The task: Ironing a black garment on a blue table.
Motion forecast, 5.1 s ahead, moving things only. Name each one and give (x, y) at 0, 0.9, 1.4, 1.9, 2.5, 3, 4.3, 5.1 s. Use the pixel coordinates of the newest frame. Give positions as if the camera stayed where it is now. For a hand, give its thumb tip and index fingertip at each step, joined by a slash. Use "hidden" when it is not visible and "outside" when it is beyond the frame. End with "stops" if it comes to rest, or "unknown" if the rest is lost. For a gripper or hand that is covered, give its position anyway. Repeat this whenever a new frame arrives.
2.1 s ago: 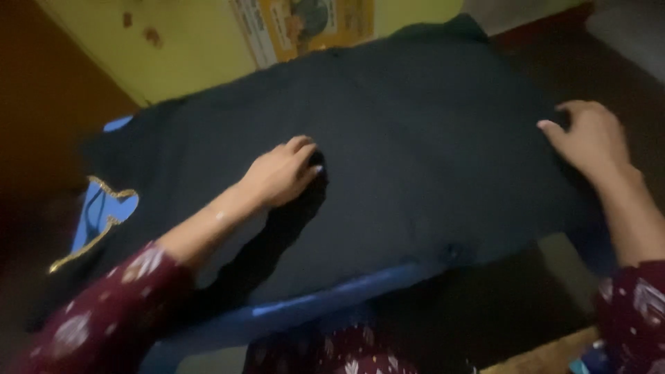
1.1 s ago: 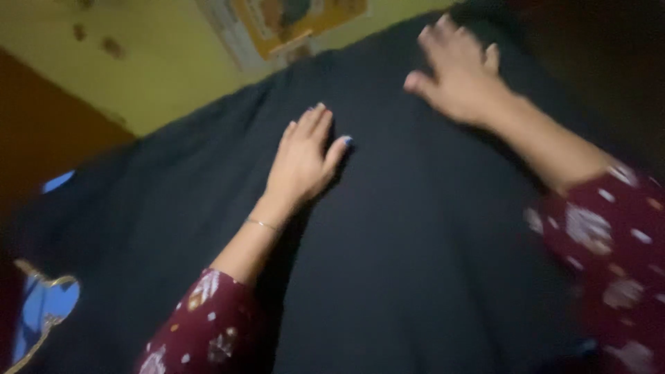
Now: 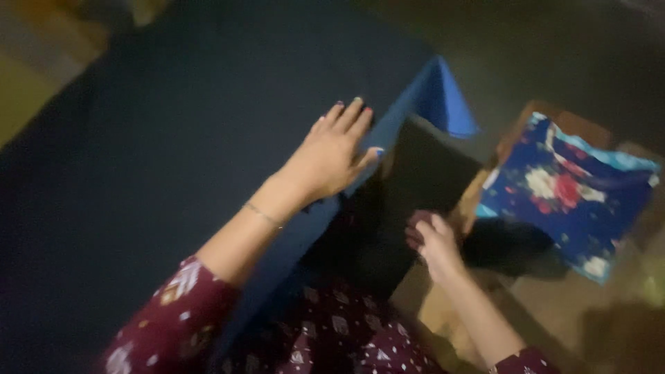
black electric iron: hidden (473, 227) hidden hidden outside outside outside outside
black garment with gold neckline: (166, 156) (166, 156) (166, 156) (166, 156) outside outside outside outside
left hand: (373, 150)/(368, 108) (417, 237)/(421, 213) (102, 340)/(104, 296) outside outside outside outside outside
right hand: (420, 221)/(418, 214) (483, 240)/(500, 221) unknown

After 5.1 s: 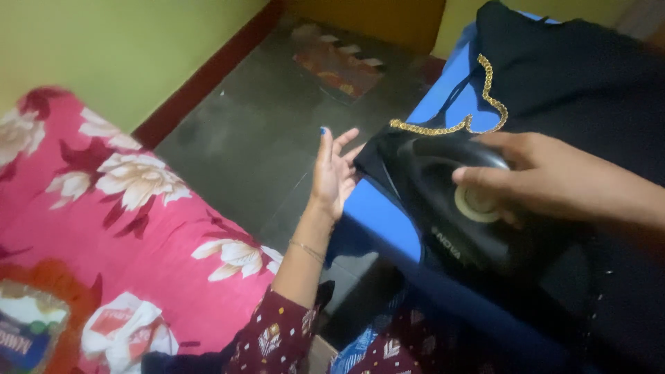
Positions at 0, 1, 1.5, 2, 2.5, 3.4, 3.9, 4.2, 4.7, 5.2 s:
black electric iron: (473, 206) (459, 198) (470, 212) (474, 269) (492, 241) (514, 225) (520, 225) (493, 256) (504, 251) (558, 234)
left hand: (324, 132)/(359, 130) (363, 162)/(359, 126) (351, 157)/(358, 127) (363, 141)/(358, 116) (387, 167)/(388, 126) (391, 172)/(399, 128) (398, 174)/(406, 132) (400, 172)/(408, 131) (398, 174)/(410, 132) (404, 180)/(413, 138)
right hand: (446, 180)/(457, 177) (443, 160)/(462, 164) (439, 180)/(464, 187) (462, 244)/(479, 243) (475, 211)/(500, 211) (496, 184)/(519, 189) (505, 178)/(533, 185) (475, 217)/(496, 223) (489, 212)/(520, 220) (555, 193)/(586, 204)

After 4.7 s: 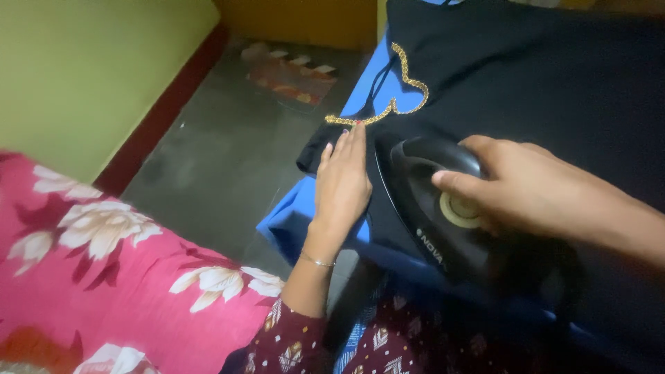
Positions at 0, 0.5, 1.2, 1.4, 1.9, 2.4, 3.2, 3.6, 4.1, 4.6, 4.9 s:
black electric iron: (457, 213) (503, 189) (582, 245) (631, 265) (575, 238) (452, 211) (476, 268) (547, 260) outside outside (659, 306)
left hand: (355, 165)/(357, 122) (361, 169)/(360, 128) (425, 187)/(410, 148) (420, 187)/(405, 149) (395, 177)/(391, 142) (354, 177)/(342, 141) (344, 158)/(357, 120) (429, 180)/(411, 136) (428, 195)/(413, 150) (434, 194)/(418, 150) (426, 187)/(414, 150)
right hand: (436, 180)/(466, 182) (492, 152)/(521, 158) (585, 214)/(607, 214) (641, 229)/outside (576, 201)/(595, 199) (425, 171)/(449, 179) (453, 239)/(473, 233) (538, 224)/(550, 223) outside outside outside

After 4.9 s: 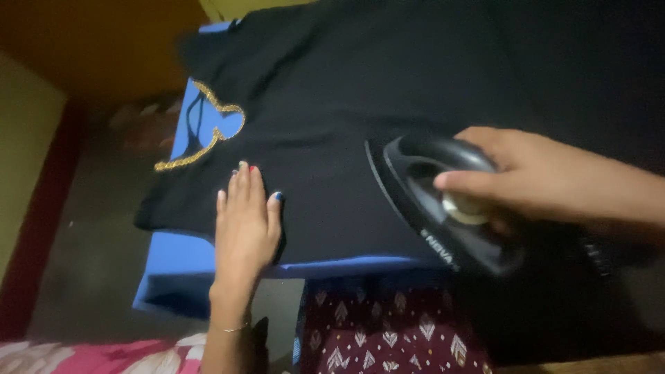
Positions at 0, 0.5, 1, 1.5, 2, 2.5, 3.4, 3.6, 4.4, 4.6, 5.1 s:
black electric iron: (452, 206) (357, 216) (451, 195) (483, 187) (527, 163) (574, 157) outside outside outside outside outside
left hand: (274, 195)/(251, 168) (260, 200)/(238, 171) (269, 197)/(244, 164) (395, 196)/(368, 155) (391, 198)/(363, 158) (383, 202)/(353, 161) (527, 209)/(495, 156) (523, 212)/(492, 158) (523, 214)/(490, 158) (523, 215)/(491, 159) (652, 227)/(622, 161)
right hand: (440, 183)/(461, 182) (320, 194)/(347, 188) (424, 172)/(442, 169) (457, 165)/(471, 156) (509, 147)/(513, 129) (568, 137)/(577, 126) outside (662, 194)/outside outside outside outside

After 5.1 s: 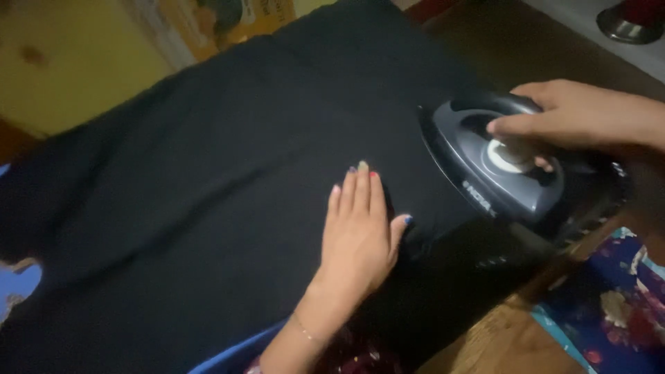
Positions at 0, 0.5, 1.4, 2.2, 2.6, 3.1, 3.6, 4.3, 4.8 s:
black electric iron: (501, 161) (535, 111) (501, 175) hidden hidden (198, 255) (163, 267) (155, 237) (111, 243)
left hand: (402, 216)/(367, 173) (402, 218)/(373, 177) (390, 234)/(362, 188) (106, 325)/(58, 310) (73, 356)/(17, 350) (71, 355)/(5, 358) (66, 347)/outside (74, 341)/outside (40, 320)/(4, 300)
right hand: (492, 132)/(514, 133) (537, 73)/(545, 78) (489, 144)/(498, 135) unknown

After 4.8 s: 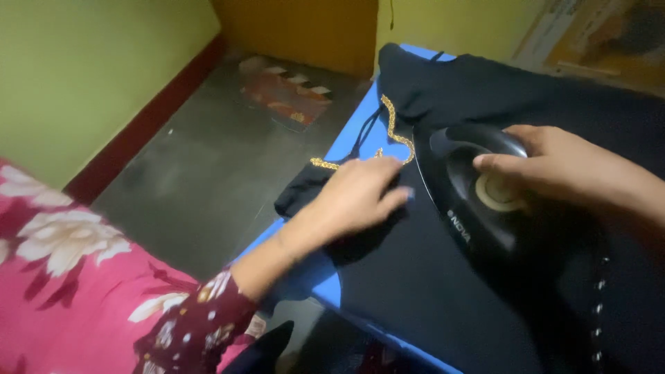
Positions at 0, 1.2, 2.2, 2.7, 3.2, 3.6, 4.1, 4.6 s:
black electric iron: (490, 195) (479, 177) (481, 176) (475, 166) (456, 130) (443, 117) (445, 121) (447, 123)
black garment with gold neckline: (499, 286) (507, 254) (506, 256) (503, 253) (490, 239) (482, 234) stops
left hand: (411, 196)/(401, 156) (393, 108)/(385, 54) (362, 97)/(373, 75) (376, 84)/(381, 71) (375, 104)/(382, 70) (369, 102)/(377, 75) (359, 77)/(365, 79) (356, 68)/(366, 74)
right hand: (475, 166)/(492, 158) (460, 152)/(484, 144) (465, 145)/(489, 138) (464, 135)/(484, 124) (442, 95)/(460, 85) (428, 85)/(445, 81) (428, 92)/(442, 88) (431, 99)/(441, 98)

